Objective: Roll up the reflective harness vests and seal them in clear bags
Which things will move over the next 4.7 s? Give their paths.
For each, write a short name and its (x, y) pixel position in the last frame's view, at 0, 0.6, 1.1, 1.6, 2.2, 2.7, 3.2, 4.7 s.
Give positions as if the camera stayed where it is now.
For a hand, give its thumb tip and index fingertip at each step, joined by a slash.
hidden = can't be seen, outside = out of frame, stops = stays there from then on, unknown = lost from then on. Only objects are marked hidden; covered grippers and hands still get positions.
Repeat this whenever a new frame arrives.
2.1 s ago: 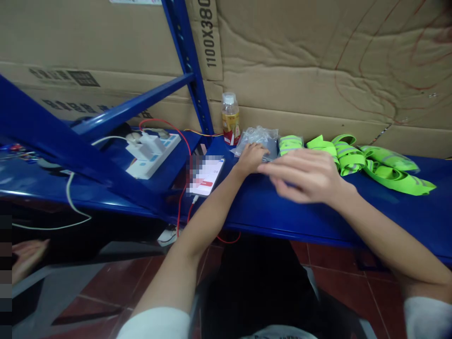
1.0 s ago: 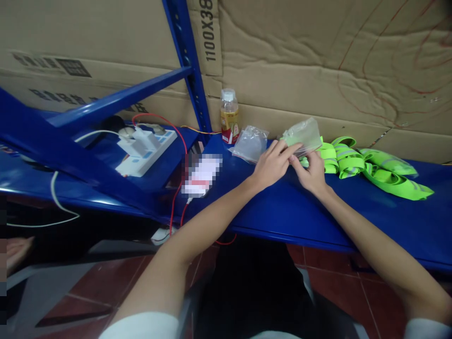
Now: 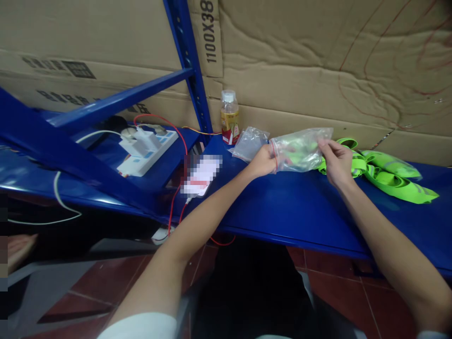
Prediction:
clear zip bag: (302, 150) (302, 147) (294, 151) (299, 147) (297, 148) (285, 126) (298, 141) (284, 142)
left hand: (291, 154)/(294, 152) (289, 153)/(284, 153) (292, 161)/(285, 152) (282, 135)/(281, 142) (288, 157)/(284, 136) (280, 138)/(270, 124) (287, 159)/(285, 145) (256, 124)/(257, 117)
right hand: (320, 141)/(320, 139) (321, 141)/(322, 145) (324, 138)/(315, 147) (318, 143)/(324, 134) (318, 141)/(317, 140) (319, 146)/(327, 127) (306, 153)/(308, 135) (295, 161)/(294, 145)

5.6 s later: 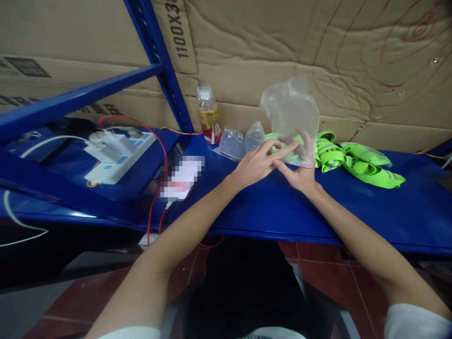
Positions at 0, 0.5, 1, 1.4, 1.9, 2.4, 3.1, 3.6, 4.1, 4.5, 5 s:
clear zip bag: (254, 137) (255, 136) (261, 136) (257, 146) (270, 146) (275, 147) hidden hidden hidden hidden hidden
clear zip bag: (291, 115) (290, 120) (290, 123) (289, 126) (301, 121) (305, 121) (281, 135) (270, 141) (267, 141) (266, 139) (263, 141)
clear zip bag: (231, 144) (231, 144) (231, 144) (231, 144) (231, 144) (231, 144) (233, 139) (233, 137) (233, 140) (236, 140) (242, 125)
left hand: (278, 160)/(292, 145) (271, 162)/(266, 142) (274, 170)/(276, 143) (245, 140)/(250, 134) (275, 148)/(267, 133) (281, 149)/(274, 128) (239, 157)/(246, 142) (246, 159)/(255, 147) (243, 168)/(255, 154) (227, 149)/(233, 148) (231, 138)/(233, 134)

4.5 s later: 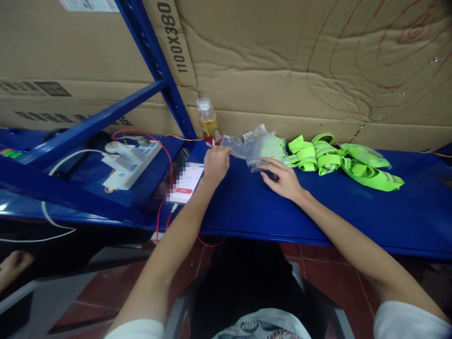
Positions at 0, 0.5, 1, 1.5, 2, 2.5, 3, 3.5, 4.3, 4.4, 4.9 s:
clear zip bag: (234, 147) (238, 134) (244, 142) (246, 148) (246, 147) (246, 146) (243, 136) (266, 145) (243, 149) (244, 150) (238, 147)
left hand: (226, 155)/(232, 153) (229, 146)/(231, 142) (240, 161)/(244, 155) (245, 165)/(247, 158) (251, 170)/(249, 154) (244, 160)/(247, 152) (236, 154)/(245, 145) (257, 169)/(262, 156) (238, 170)/(253, 162) (240, 172)/(254, 163) (235, 153)/(243, 144)
right hand: (263, 174)/(257, 168) (259, 179)/(253, 166) (260, 179)/(253, 170) (260, 179)/(253, 173) (261, 177)/(255, 174) (298, 155)/(295, 153) (332, 146)/(328, 146) (322, 149)/(318, 149) (298, 165)/(298, 152) stops

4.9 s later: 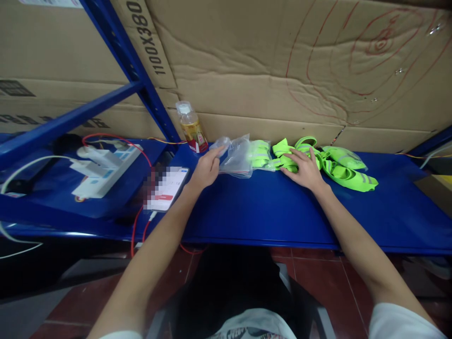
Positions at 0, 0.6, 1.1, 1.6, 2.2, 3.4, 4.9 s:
clear zip bag: (222, 151) (237, 154) (224, 151) stops
neon green reflective harness vest: (285, 156) (285, 156) (285, 156) (287, 156) (302, 150) (252, 185) (264, 163)
left hand: (218, 157)/(226, 148) (247, 177)/(249, 162) (233, 170)/(233, 162) (233, 164)/(235, 156) (232, 165)/(233, 159) (249, 197)/(245, 171) (258, 220)/(245, 210)
right hand: (282, 168)/(283, 155) (281, 169)/(283, 156) (281, 171)/(284, 154) (289, 169)/(287, 153) (316, 149)/(311, 141) (269, 182)/(265, 167) (259, 106)/(260, 113)

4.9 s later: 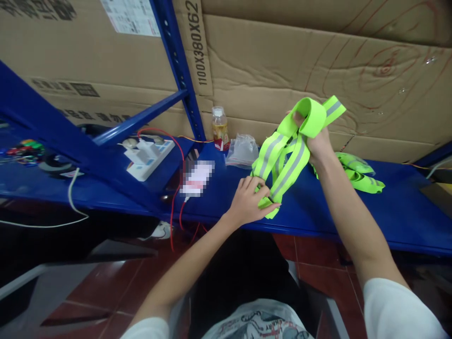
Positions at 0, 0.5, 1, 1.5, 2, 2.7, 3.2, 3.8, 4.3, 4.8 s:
neon green reflective harness vest: (290, 155) (295, 135) (267, 171) (268, 172) (269, 179) (268, 180) (265, 184) (264, 184) (263, 180) (260, 183)
left hand: (278, 206)/(266, 198) (273, 209)/(270, 194) (265, 193)/(272, 188) (252, 192)/(255, 187) (235, 189)/(229, 183) (229, 199)/(227, 192) (220, 198)/(219, 182) (219, 202)/(220, 187) (220, 184)/(220, 181) (240, 191)/(242, 181)
right hand: (291, 111)/(287, 118) (316, 79)/(308, 88) (280, 145)/(296, 123) (266, 214)/(263, 196) (316, 196)/(321, 195) (306, 198)/(314, 197) (301, 219)/(305, 203) (310, 213)/(318, 208) (333, 186)/(323, 187) (297, 189)/(300, 192)

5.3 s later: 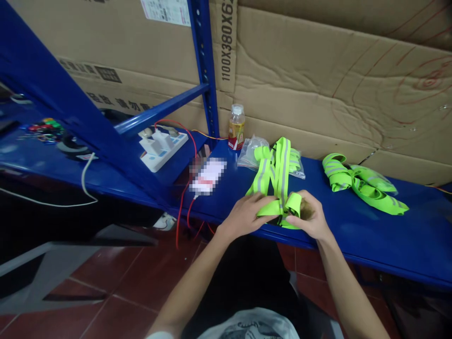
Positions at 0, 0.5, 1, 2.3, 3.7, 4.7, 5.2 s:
neon green reflective harness vest: (275, 186) (274, 185) (274, 186) (276, 186) (275, 188) (302, 190) (356, 165)
left hand: (276, 216)/(276, 201) (279, 225)/(278, 209) (282, 226)/(285, 201) (272, 223)/(275, 206) (267, 200)/(269, 195) (309, 218)/(310, 197) (304, 191)/(304, 181)
right hand: (284, 217)/(292, 205) (277, 226)/(281, 212) (280, 225)/(276, 215) (288, 227)/(284, 212) (285, 224)/(278, 217) (316, 194)/(317, 188) unknown

